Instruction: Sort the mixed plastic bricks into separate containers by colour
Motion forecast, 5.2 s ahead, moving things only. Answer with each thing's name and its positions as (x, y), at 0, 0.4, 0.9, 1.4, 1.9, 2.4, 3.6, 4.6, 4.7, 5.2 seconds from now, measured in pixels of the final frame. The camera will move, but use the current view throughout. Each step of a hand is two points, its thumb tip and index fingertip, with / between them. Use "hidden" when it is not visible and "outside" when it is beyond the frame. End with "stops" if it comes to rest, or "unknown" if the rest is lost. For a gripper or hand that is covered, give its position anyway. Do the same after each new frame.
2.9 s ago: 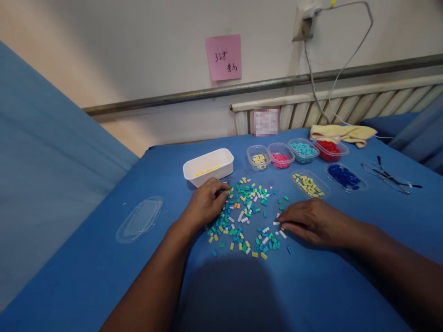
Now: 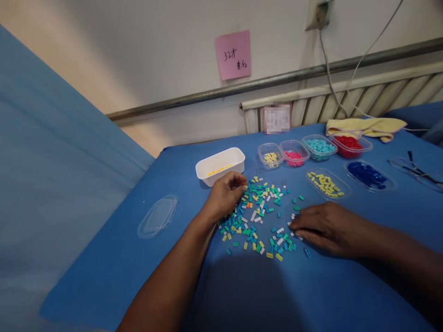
small pale yellow brick: (245, 187) (254, 186) (262, 153) hidden hidden hidden hidden hidden hidden hidden
left hand: (246, 188)/(246, 183) (254, 187)/(255, 186) (260, 156)/(263, 152) (224, 203)/(229, 204) (228, 201)/(233, 202) (242, 207)/(246, 210) (284, 240)/(273, 202) (250, 203)/(249, 189) (249, 201)/(251, 191) (263, 217)/(267, 208)
right hand: (298, 236)/(290, 235) (295, 235)/(290, 235) (297, 234)/(290, 234) (301, 238)/(291, 235) (300, 236)/(290, 234) (296, 241)/(283, 238) (288, 267)/(269, 227) (298, 219)/(292, 219) (300, 214)/(294, 214) (301, 209)/(296, 209)

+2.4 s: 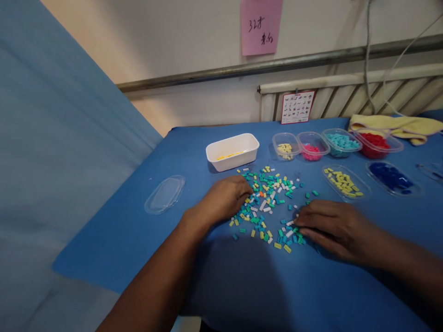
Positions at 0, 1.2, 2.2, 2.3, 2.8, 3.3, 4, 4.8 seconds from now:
pile of mixed plastic bricks: (267, 207) (271, 205) (268, 204) (269, 203) (274, 201) (271, 201) (271, 198) (267, 200)
left hand: (250, 194)/(254, 198) (292, 231)/(282, 193) (258, 191)/(258, 178) (258, 189)/(260, 180) (272, 206)/(276, 197) (261, 197)/(257, 200) (259, 188)/(262, 187) (249, 188)/(251, 190)
right hand: (305, 233)/(291, 229) (290, 257)/(277, 217) (309, 212)/(302, 212) (312, 207)/(304, 206) (313, 203)/(307, 202) (318, 210)/(308, 208) (316, 202)/(308, 202) (315, 201)/(306, 200)

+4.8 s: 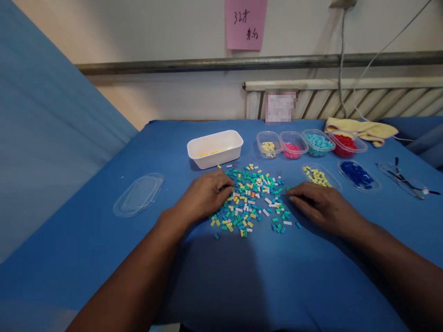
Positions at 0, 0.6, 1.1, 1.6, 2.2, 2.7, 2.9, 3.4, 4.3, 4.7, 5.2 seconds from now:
small yellow brick: hidden hidden hidden hidden (244, 201) (245, 200) (245, 199) (250, 189) hidden hidden hidden
small yellow brick: hidden hidden hidden hidden hidden hidden (238, 196) (225, 180) (232, 181) (267, 210) (267, 210)
left hand: (233, 188)/(235, 190) (239, 194)/(240, 197) (238, 201)/(246, 203) (243, 206)/(247, 206) (241, 205)/(240, 205) (243, 205)/(241, 206) (238, 197)/(234, 201) (226, 182)/(223, 184) (234, 185)/(229, 186) (270, 213)/(260, 215) (272, 215)/(263, 212)
right hand: (294, 200)/(287, 199) (268, 192)/(263, 195) (270, 192)/(265, 195) (267, 195)/(267, 200) (250, 203)/(246, 205) (250, 201)/(247, 204) (248, 202)/(245, 203) (257, 190)/(253, 192) (329, 168)/(323, 161) (283, 216)/(273, 208) (275, 219)/(268, 215)

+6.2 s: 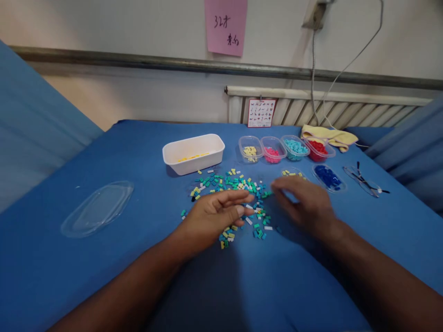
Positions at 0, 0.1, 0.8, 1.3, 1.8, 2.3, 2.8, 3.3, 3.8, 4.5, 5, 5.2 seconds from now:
small yellow brick: hidden hidden hidden hidden hidden (245, 183) (269, 169) hidden hidden hidden hidden hidden
left hand: (253, 207)/(251, 194) (243, 197)/(241, 189) (203, 176)/(208, 173) (198, 177)/(204, 175) (202, 179)/(208, 176) (203, 181)/(211, 177) (206, 181)/(212, 178) (207, 182)/(213, 180) stops
right hand: (278, 191)/(270, 188) (289, 178)/(284, 173) (294, 171)/(288, 167) (251, 182)/(246, 184) (248, 182)/(245, 186) (253, 186)/(250, 187) (271, 172)/(273, 173) (273, 166)/(271, 170) (247, 178)/(241, 179) (237, 178)/(232, 182) (236, 176)/(232, 177) (234, 174)/(230, 177)

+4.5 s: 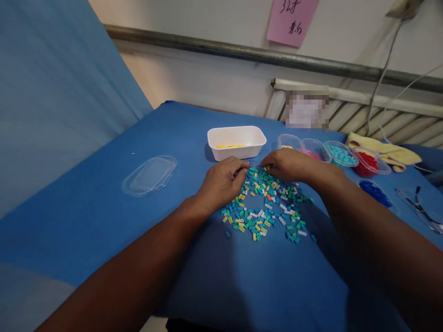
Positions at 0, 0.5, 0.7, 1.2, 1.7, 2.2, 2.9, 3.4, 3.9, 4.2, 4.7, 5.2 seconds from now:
small yellow brick: (267, 168) (264, 168) (264, 168) (327, 177) hidden hidden hidden hidden hidden hidden hidden hidden
small yellow brick: hidden hidden hidden hidden hidden hidden (274, 181) (276, 185) (317, 179) hidden hidden hidden
right hand: (270, 172)/(264, 175) (270, 169)/(265, 170) (269, 167)/(262, 169) (329, 181)/(325, 178) (350, 176)/(342, 172) (268, 164)/(263, 162) (280, 185)/(275, 188) (285, 188)/(279, 191) (325, 183)/(321, 184) (348, 184)/(341, 185) (283, 183)/(277, 184) (277, 185)/(273, 190)

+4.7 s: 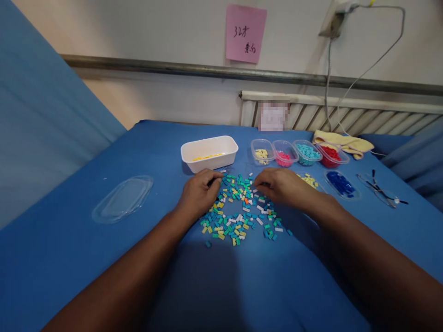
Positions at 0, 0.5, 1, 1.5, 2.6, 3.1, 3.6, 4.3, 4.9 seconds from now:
small yellow brick: hidden hidden hidden hidden (242, 192) (291, 172) hidden hidden hidden
left hand: (219, 180)/(224, 178) (219, 181)/(224, 179) (218, 181)/(224, 179) (218, 180)/(224, 178) (220, 181)/(226, 180) (220, 179)/(225, 178) (220, 178)/(224, 177) (220, 180)/(225, 179) (231, 191)/(237, 189)
right hand: (259, 188)/(255, 190) (255, 191)/(252, 196) (259, 168)/(260, 171) (246, 194)/(239, 196) (247, 192)/(248, 197) (293, 176)/(290, 174) (315, 181)/(310, 181) (250, 195)/(248, 195) (254, 201)/(244, 195)

